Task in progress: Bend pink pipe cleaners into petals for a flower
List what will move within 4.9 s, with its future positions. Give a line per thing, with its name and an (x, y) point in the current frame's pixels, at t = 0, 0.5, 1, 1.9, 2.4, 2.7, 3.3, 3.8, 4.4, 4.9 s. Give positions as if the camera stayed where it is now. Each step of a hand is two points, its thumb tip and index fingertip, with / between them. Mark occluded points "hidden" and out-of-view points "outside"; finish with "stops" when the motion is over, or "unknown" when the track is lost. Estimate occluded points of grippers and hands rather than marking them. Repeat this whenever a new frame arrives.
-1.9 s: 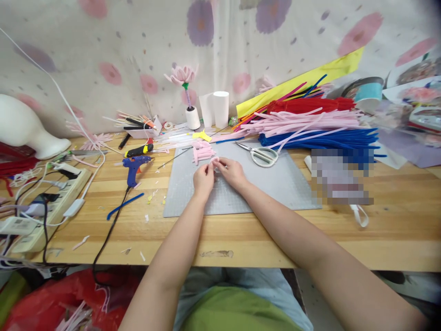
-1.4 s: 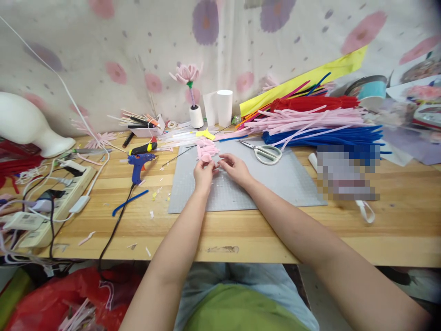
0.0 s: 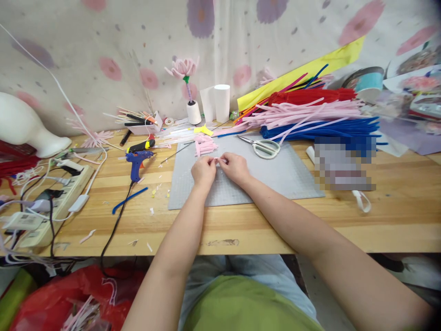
left hand: (215, 159)/(215, 161) (214, 159)/(214, 160) (214, 156)/(214, 159) (208, 152)/(213, 159) (207, 159)/(209, 161) (207, 157)/(208, 159) (211, 158)/(213, 159) (214, 157)/(214, 160) (210, 159)/(210, 160) (211, 159)/(210, 161)

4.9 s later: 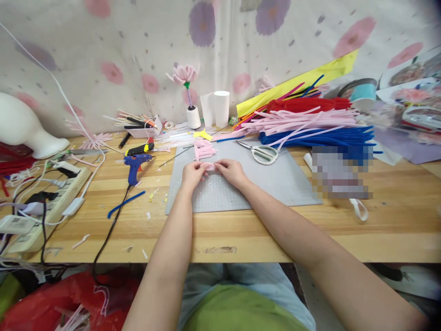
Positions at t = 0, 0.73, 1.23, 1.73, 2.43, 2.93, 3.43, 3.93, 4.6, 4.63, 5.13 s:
pink pipe cleaner petal: (209, 166) (209, 164) (208, 166) (211, 166) (210, 165) (213, 166) (213, 166) (214, 166) (203, 164) (202, 165) (184, 161)

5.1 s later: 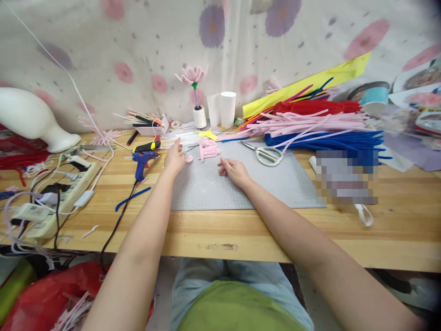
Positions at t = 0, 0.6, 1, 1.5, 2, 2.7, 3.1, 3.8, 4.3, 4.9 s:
pink pipe cleaner petal: (189, 159) (188, 162) (195, 167) (198, 164) stops
left hand: (184, 154)/(184, 142) (181, 169)/(189, 156) (195, 167)/(190, 168) (195, 171)/(196, 170) (199, 164)/(198, 169) (197, 166)/(196, 169) (199, 164)/(197, 170) (200, 165)/(199, 171) (199, 165)/(201, 169) (199, 170)/(199, 174)
right hand: (220, 157)/(217, 167) (219, 160)/(217, 168) (219, 161)/(217, 169) (213, 164)/(213, 163) (196, 161)/(196, 161) (198, 165)/(201, 160) (197, 164)/(200, 161) (199, 163)/(197, 165) (197, 163)/(196, 163) (199, 164)/(198, 166)

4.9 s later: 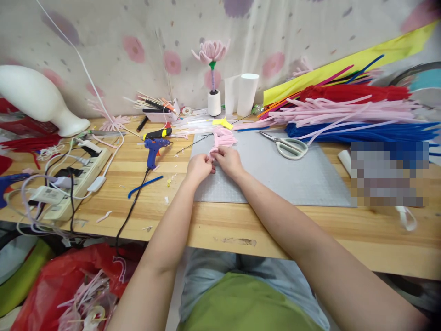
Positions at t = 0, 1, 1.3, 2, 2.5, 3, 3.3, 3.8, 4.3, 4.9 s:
pink pipe cleaner petal: (213, 153) (198, 150) (199, 149) (189, 147) stops
short pink pipe cleaner piece: hidden (226, 146) (226, 146) (232, 148) (240, 153) (240, 153) (239, 153) (241, 155) (245, 154) (244, 145)
short pink pipe cleaner piece: hidden hidden hidden hidden hidden hidden (226, 149) (217, 148) (225, 157) (241, 153)
left hand: (214, 160)/(214, 164) (199, 154)/(202, 158) (197, 152)/(199, 155) (200, 154)/(203, 156) (203, 151)/(202, 155) (219, 151)/(222, 146) (216, 153)/(221, 150) (212, 155)/(214, 151) (215, 154)/(218, 157) (239, 165)/(237, 156)
right hand: (213, 153)/(212, 156) (245, 151)/(244, 151) (239, 150)/(237, 148) (239, 149)/(236, 148) (254, 152)/(247, 148) (254, 151)/(247, 148) (253, 151)/(247, 148) (247, 155)/(245, 156) (240, 156)/(239, 150) (245, 149)/(244, 152)

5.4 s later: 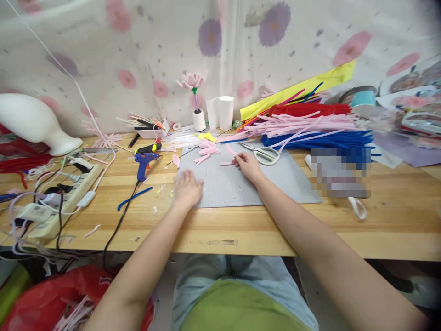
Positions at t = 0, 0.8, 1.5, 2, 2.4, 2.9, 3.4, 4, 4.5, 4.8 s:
pink pipe cleaner petal: (176, 160) (173, 159) hidden hidden (217, 166) (217, 164) (231, 154) (228, 154) (223, 161) (226, 158)
pink pipe cleaner petal: (203, 143) (203, 143) (203, 143) (203, 143) (203, 143) (203, 143) (206, 140) (193, 140) (217, 164) (221, 166)
left hand: (203, 180)/(195, 172) (181, 163)/(183, 160) (169, 154)/(171, 156) (215, 165)/(220, 160) (213, 158)/(214, 160) (190, 149)/(194, 154) (210, 138)/(205, 142) (200, 143)/(196, 140) (219, 164)/(221, 164) (225, 167)/(223, 170)
right hand: (235, 156)/(234, 160) (235, 158)/(233, 156) (236, 159)/(234, 157) (220, 166)/(218, 166) (221, 166)/(220, 165) (223, 169)/(224, 170) (235, 159)/(237, 161) (229, 159)/(232, 161) (219, 170)/(219, 166) (221, 159)/(223, 160)

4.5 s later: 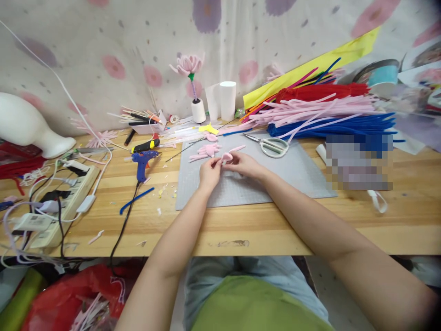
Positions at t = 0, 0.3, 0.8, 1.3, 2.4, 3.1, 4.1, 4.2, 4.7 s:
pink pipe cleaner petal: (227, 157) (230, 154) (230, 155) (231, 151) (193, 146) (211, 146) (223, 153) (223, 153) (223, 160)
pink pipe cleaner petal: (220, 161) (225, 163) (227, 159) (229, 154) (191, 145) (207, 145) (215, 152) (215, 152) (219, 155)
left hand: (223, 160)/(224, 160) (230, 164)/(228, 166) (231, 162)/(230, 167) (235, 162)/(233, 165) (202, 151)/(202, 154) (213, 152)/(214, 153) (226, 162)/(225, 159) (226, 163)/(226, 160) (228, 168)/(229, 167)
right hand: (223, 168)/(223, 162) (226, 156)/(228, 156) (222, 160)/(230, 161) (225, 155)/(231, 158) (217, 154)/(221, 154) (215, 156)/(218, 153) (219, 148)/(225, 156) (220, 148)/(226, 156) (217, 153)/(222, 159)

